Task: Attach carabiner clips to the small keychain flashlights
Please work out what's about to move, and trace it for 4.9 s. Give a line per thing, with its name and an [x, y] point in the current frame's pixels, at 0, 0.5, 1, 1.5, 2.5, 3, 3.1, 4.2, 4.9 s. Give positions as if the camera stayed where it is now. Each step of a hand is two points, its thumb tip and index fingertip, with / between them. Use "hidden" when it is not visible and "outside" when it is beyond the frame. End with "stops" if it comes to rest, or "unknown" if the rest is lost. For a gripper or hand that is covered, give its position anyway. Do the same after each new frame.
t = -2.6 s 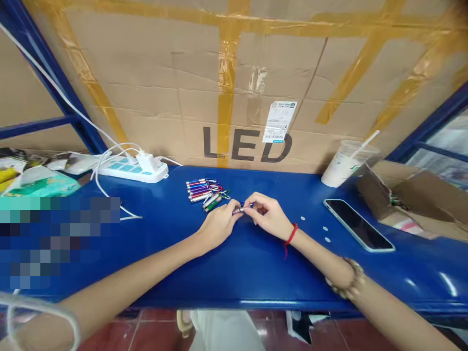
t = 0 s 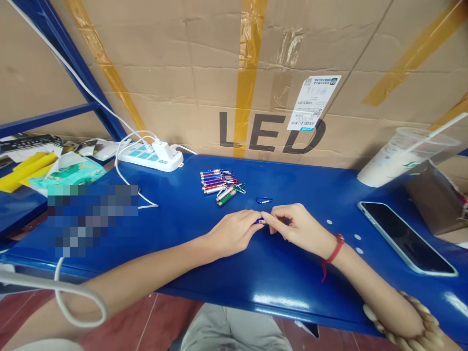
blue keychain flashlight: [257, 221] [258, 219] [250, 214] [257, 227] [253, 227] [253, 222] [250, 220] [246, 203] [250, 209]
left hand: [261, 224]/[264, 228] [260, 221]/[270, 210] [258, 216]/[266, 214] [259, 229]/[264, 232] [255, 224]/[262, 228] [257, 220]/[259, 233] [258, 219]/[264, 227] [255, 206]/[252, 206] [256, 215]/[254, 198]
right hand: [259, 216]/[274, 235] [260, 217]/[265, 232] [261, 213]/[270, 225] [260, 227]/[269, 237] [258, 223]/[262, 245] [255, 214]/[265, 238] [259, 208]/[265, 237] [270, 216]/[269, 209] [274, 215]/[277, 215]

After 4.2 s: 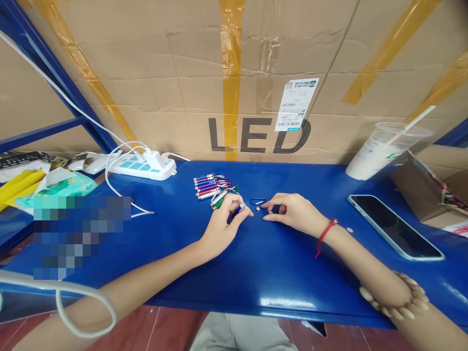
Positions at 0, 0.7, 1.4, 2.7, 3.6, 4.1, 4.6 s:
blue keychain flashlight: [238, 206] [243, 211] [248, 223] [245, 215] [239, 208] [244, 212] [243, 215]
left hand: [247, 208]/[245, 208] [249, 217]/[246, 201] [252, 229]/[249, 221] [251, 217]/[255, 220] [246, 208]/[248, 212] [252, 214]/[251, 215] [249, 216]/[248, 221]
right hand: [265, 217]/[263, 210] [269, 216]/[272, 215] [268, 215]/[272, 215] [260, 210]/[255, 209] [257, 212]/[261, 211] [254, 209]/[255, 209] [258, 215]/[248, 214]

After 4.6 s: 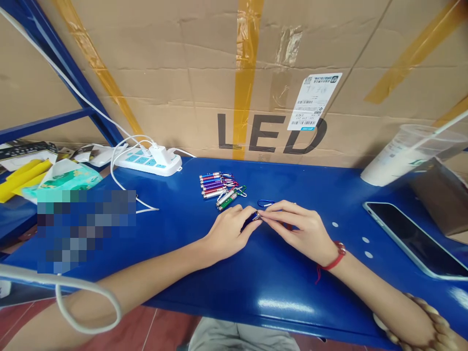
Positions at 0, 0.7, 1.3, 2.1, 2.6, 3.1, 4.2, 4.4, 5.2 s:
silver flashlight end cap: hidden [303, 224] [303, 224] [272, 206] [267, 204] [261, 213] stops
right hand: [268, 219]/[257, 217] [284, 195]/[283, 195] [282, 205]/[281, 198] [274, 208]/[268, 204] [269, 206]/[265, 205] [263, 217]/[254, 212] [267, 214]/[261, 209] [269, 212]/[260, 208] [267, 214]/[264, 211]

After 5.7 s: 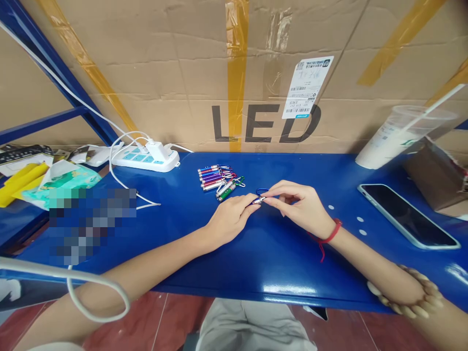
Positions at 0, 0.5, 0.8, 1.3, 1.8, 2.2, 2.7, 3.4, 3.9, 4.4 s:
blue keychain flashlight: [256, 201] [255, 194] [257, 196] [258, 203] [257, 207] [256, 203] [254, 201] [249, 207] stops
silver flashlight end cap: [262, 199] [265, 190] [269, 192] [269, 199] [269, 205] [267, 202] [265, 196] hidden hidden [259, 198]
left hand: [257, 204]/[261, 205] [254, 199]/[258, 195] [254, 198]/[259, 194] [260, 207]/[262, 200] [261, 208]/[261, 208] [258, 206]/[263, 203] [257, 203]/[266, 199] [257, 204]/[260, 204] unknown
right hand: [265, 200]/[263, 199] [267, 192]/[266, 193] [271, 191]/[266, 192] [273, 197]/[270, 207] [271, 203]/[272, 219] [268, 200]/[269, 214] [269, 195]/[265, 206] [267, 197]/[271, 213] stops

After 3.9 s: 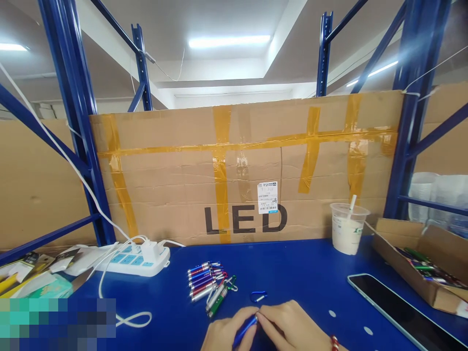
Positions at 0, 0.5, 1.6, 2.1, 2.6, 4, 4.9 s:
blue keychain flashlight: [245, 329] [244, 323] [245, 320] [244, 319] [244, 321] [244, 318] [247, 324]
right hand: [260, 312]/[269, 336] [257, 308]/[266, 333] [257, 299]/[251, 301] [257, 307]/[249, 303] [253, 305]/[250, 300] [252, 308]/[251, 308] [255, 312]/[262, 323]

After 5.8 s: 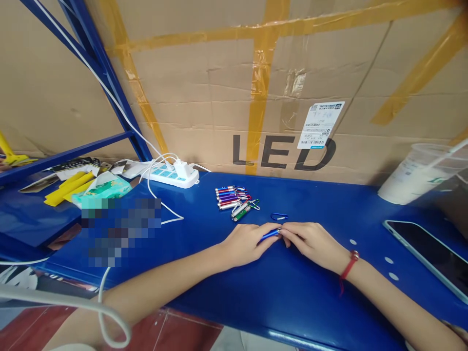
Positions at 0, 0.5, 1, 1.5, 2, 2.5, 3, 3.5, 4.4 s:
blue keychain flashlight: [271, 234] [267, 226] [269, 226] [272, 229] [272, 233] [272, 235] [271, 240] [272, 235] [269, 221]
left hand: [276, 238]/[283, 227] [271, 228]/[276, 221] [271, 229]/[276, 222] [272, 230]/[280, 229] [272, 234]/[279, 235] [272, 236]/[269, 239] [271, 239]/[270, 245] [273, 236]/[277, 240] [267, 224]/[276, 221]
right hand: [280, 228]/[288, 246] [282, 224]/[284, 233] [283, 228]/[277, 221] [285, 229]/[280, 226] [285, 231]/[282, 234] [282, 234]/[282, 238] [280, 236]/[281, 248] [278, 232]/[283, 251] [279, 225]/[279, 225]

